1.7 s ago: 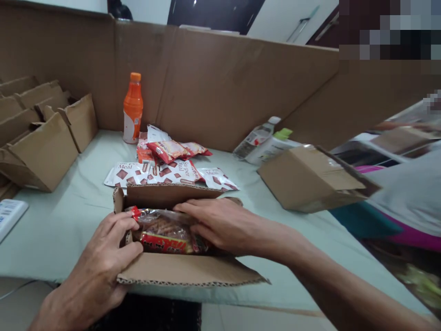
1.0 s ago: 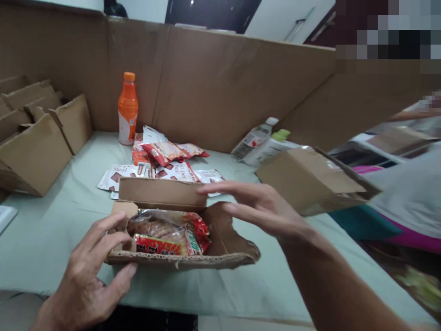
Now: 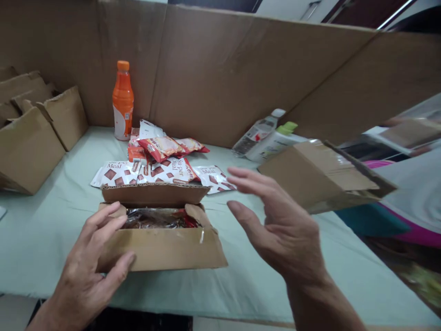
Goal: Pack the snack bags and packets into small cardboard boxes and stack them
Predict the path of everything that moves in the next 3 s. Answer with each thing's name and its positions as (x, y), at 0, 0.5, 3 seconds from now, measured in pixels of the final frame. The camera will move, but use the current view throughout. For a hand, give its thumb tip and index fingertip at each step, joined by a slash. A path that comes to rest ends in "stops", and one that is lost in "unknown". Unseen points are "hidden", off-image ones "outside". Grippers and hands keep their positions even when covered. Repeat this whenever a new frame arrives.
left hand: (123, 244)/(127, 219) (117, 237)/(131, 223) (101, 238)/(105, 230)
right hand: (226, 199)/(218, 178) (190, 273)/(170, 223) unknown

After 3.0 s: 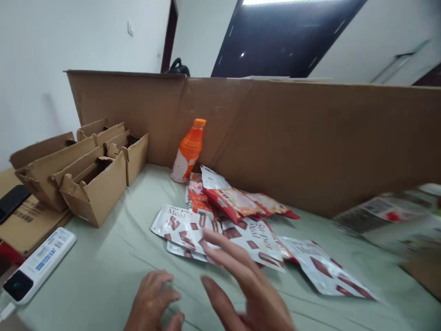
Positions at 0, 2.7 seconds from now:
small cardboard box with tape: (96, 188) outside
red snack bag: (233, 203) outside
left hand: (171, 310)/(178, 299) outside/(172, 246)

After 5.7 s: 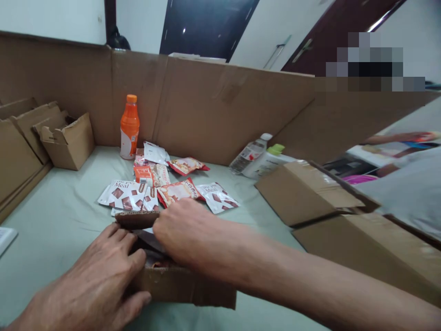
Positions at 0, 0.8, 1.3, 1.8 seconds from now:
white Super Meal packet: (150, 243) (165, 257) (165, 257) hidden
white Super Meal packet: (218, 197) (218, 197) (243, 180) hidden
right hand: (166, 248)/(169, 254) (222, 198)/(209, 190) (252, 186)/(241, 177) unknown

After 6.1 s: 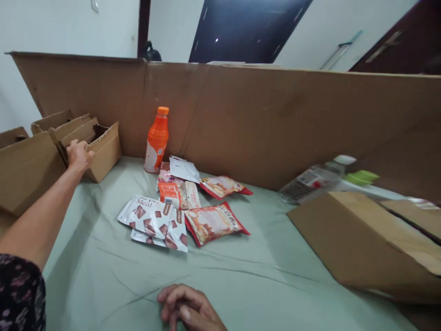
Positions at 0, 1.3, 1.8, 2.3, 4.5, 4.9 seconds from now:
small cardboard box with torn flaps: (100, 152) hidden hidden outside outside outside
red snack bag: (215, 222) (215, 222) (285, 211) outside outside outside
white Super Meal packet: (148, 216) (148, 216) (148, 216) (148, 216) outside outside
right hand: (180, 310)/(167, 306) (244, 262)/(226, 237) (271, 224)/(262, 219) outside outside outside

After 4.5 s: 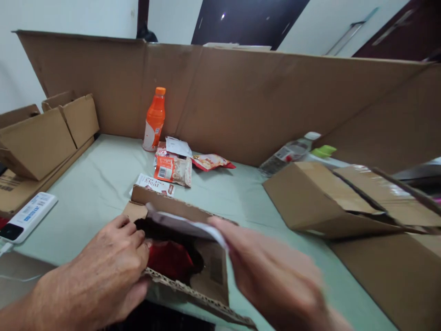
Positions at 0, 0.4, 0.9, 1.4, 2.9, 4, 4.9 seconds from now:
small cardboard box with torn flaps: (183, 257) (184, 251) (178, 239) (179, 237) (179, 255) (177, 253) (179, 250)
white Super Meal packet: (189, 230) (160, 242) (174, 243) stops
white Super Meal packet: (156, 186) (156, 186) (156, 186) (148, 192) hidden (175, 240) (175, 240)
left hand: (146, 275)/(145, 273) (144, 273)/(145, 271) (152, 256)/(146, 259) (153, 257)/(149, 259) (149, 271)/(145, 270) (123, 246)/(135, 225) (119, 241)/(130, 219)
right hand: (234, 242)/(206, 221) (191, 257)/(169, 254) (216, 187)/(200, 182) (158, 204)/(156, 192) unknown

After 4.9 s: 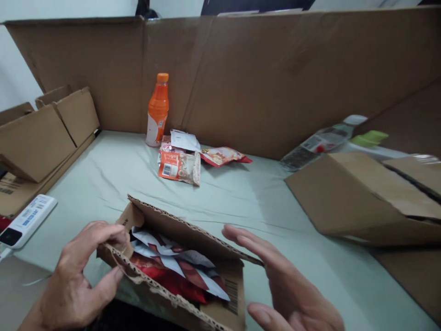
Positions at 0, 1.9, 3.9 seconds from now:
small cardboard box with torn flaps: (183, 271) outside hidden
small open cardboard box: (34, 144) hidden (23, 145)
orange and beige snack packet: (179, 166) (179, 166) (183, 175)
left hand: (113, 257)/(124, 232) (146, 237)/(148, 224) (12, 144)/(7, 143)
right hand: (250, 296)/(239, 240) outside (197, 182)/(198, 185)

